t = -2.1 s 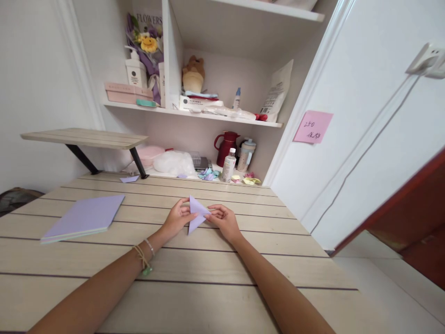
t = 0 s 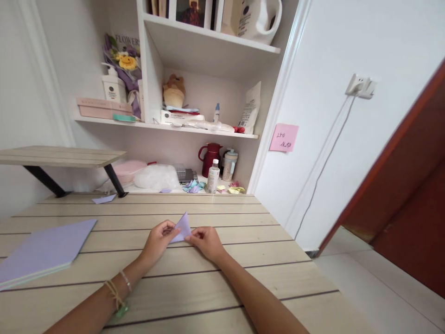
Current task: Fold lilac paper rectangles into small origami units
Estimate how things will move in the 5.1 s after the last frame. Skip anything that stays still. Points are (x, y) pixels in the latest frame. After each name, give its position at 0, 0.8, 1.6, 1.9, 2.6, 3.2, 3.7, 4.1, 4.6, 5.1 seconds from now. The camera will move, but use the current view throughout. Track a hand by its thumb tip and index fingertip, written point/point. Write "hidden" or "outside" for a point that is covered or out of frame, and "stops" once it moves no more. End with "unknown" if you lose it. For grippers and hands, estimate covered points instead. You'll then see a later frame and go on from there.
folded lilac paper: (182, 228) (191, 218) (187, 222) (186, 223) (195, 216) (176, 224) (182, 229) (190, 224) stops
left hand: (182, 230)/(178, 233) (187, 229)/(185, 229) (183, 230)/(183, 231) (169, 219)/(176, 225) (179, 232)/(176, 226) (175, 227)/(178, 226) (183, 240)/(187, 236) (184, 238)/(186, 240) (187, 241)/(187, 244) (188, 239)/(188, 243)
right hand: (186, 239)/(189, 243) (190, 229)/(192, 235) (187, 234)/(188, 239) (187, 236)/(190, 241) (203, 222)/(202, 223) (193, 236)/(182, 228) (188, 242)/(190, 238) (193, 232)/(198, 234) (194, 231)/(205, 223) (193, 232)/(206, 223)

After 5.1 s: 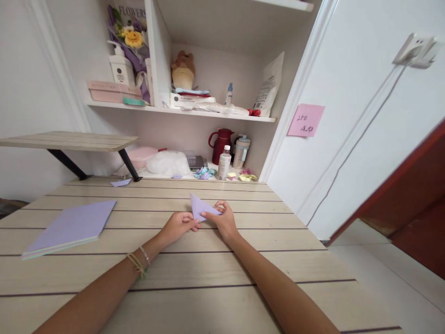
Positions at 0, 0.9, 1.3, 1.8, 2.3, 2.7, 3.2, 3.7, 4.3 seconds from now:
folded lilac paper: (202, 208) (200, 209) (199, 211) (196, 207) (195, 206) (194, 209) (197, 207) (198, 215) (201, 218)
left hand: (200, 222)/(200, 224) (201, 223)/(201, 223) (201, 224)/(200, 225) (199, 218)/(199, 218) (197, 217)/(197, 220) (195, 218)/(194, 219) (192, 213)/(194, 213) (194, 217)/(195, 220) (194, 220)/(196, 221)
right hand: (205, 215)/(217, 207) (204, 217)/(216, 208) (204, 218)/(215, 208) (203, 218)/(210, 203) (214, 207)/(221, 202) (225, 200)/(221, 202) (209, 217)/(207, 215) stops

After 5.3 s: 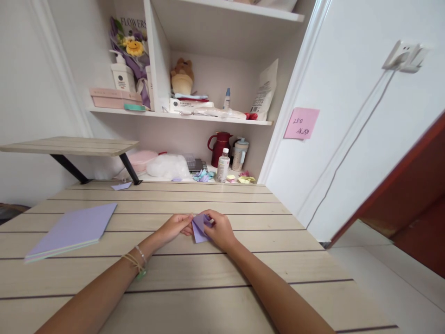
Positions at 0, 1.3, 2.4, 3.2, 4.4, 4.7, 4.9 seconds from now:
folded lilac paper: (200, 228) (198, 230) (197, 215) (198, 219) stops
left hand: (195, 217)/(198, 227) (196, 220)/(196, 224) (190, 216)/(184, 209) (193, 217)/(192, 210) (198, 220)/(197, 226) (201, 225)/(203, 225) (203, 233)/(204, 228)
right hand: (205, 225)/(199, 219) (203, 216)/(201, 219) (205, 215)/(207, 202) (203, 218)/(203, 211) (208, 212)/(207, 212) stops

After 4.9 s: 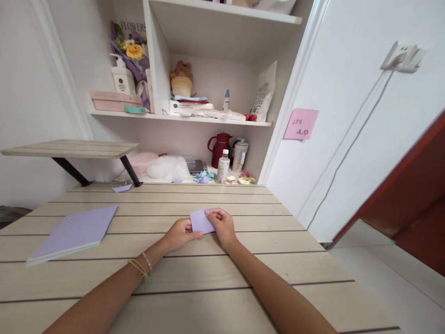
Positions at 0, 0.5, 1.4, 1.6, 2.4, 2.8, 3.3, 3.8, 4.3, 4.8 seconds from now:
folded lilac paper: (202, 221) (196, 211) (198, 209) (197, 218) (196, 222) (197, 225) (197, 222) (200, 222) stops
left hand: (204, 234)/(205, 229) (199, 223)/(199, 221) (194, 217)/(196, 213) (195, 218)/(197, 215) (194, 226)/(196, 213) (193, 225)/(196, 219) (191, 218)/(193, 219) (193, 225)/(195, 219) (195, 222)/(198, 215) (195, 221)/(200, 218)
right hand: (209, 212)/(209, 214) (202, 221)/(203, 213) (197, 222)/(197, 226) (206, 213)/(204, 212) (201, 232)/(198, 214) (204, 230)/(200, 221) (207, 222)/(203, 219) (207, 225)/(202, 222) (209, 218)/(209, 214) (209, 217)/(207, 213)

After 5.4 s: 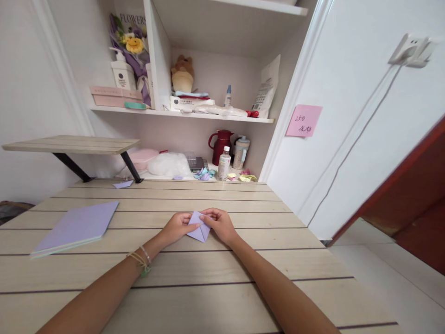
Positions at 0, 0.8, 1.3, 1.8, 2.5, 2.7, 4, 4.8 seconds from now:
folded lilac paper: (199, 227) (197, 223) (195, 219) (198, 225) (195, 227) (197, 226) (205, 226) (198, 214)
left hand: (200, 227)/(202, 222) (194, 220)/(193, 213) (194, 222)/(196, 212) (197, 227)/(194, 211) (197, 223)/(193, 210) (198, 224)/(194, 210) (197, 221)/(195, 222) (196, 217)/(192, 222)
right hand: (203, 219)/(201, 215) (207, 216)/(201, 209) (204, 225)/(200, 215) (204, 217)/(207, 215) (201, 225)/(201, 216) (201, 224)/(202, 215) (210, 208)/(210, 201) (202, 217)/(203, 220)

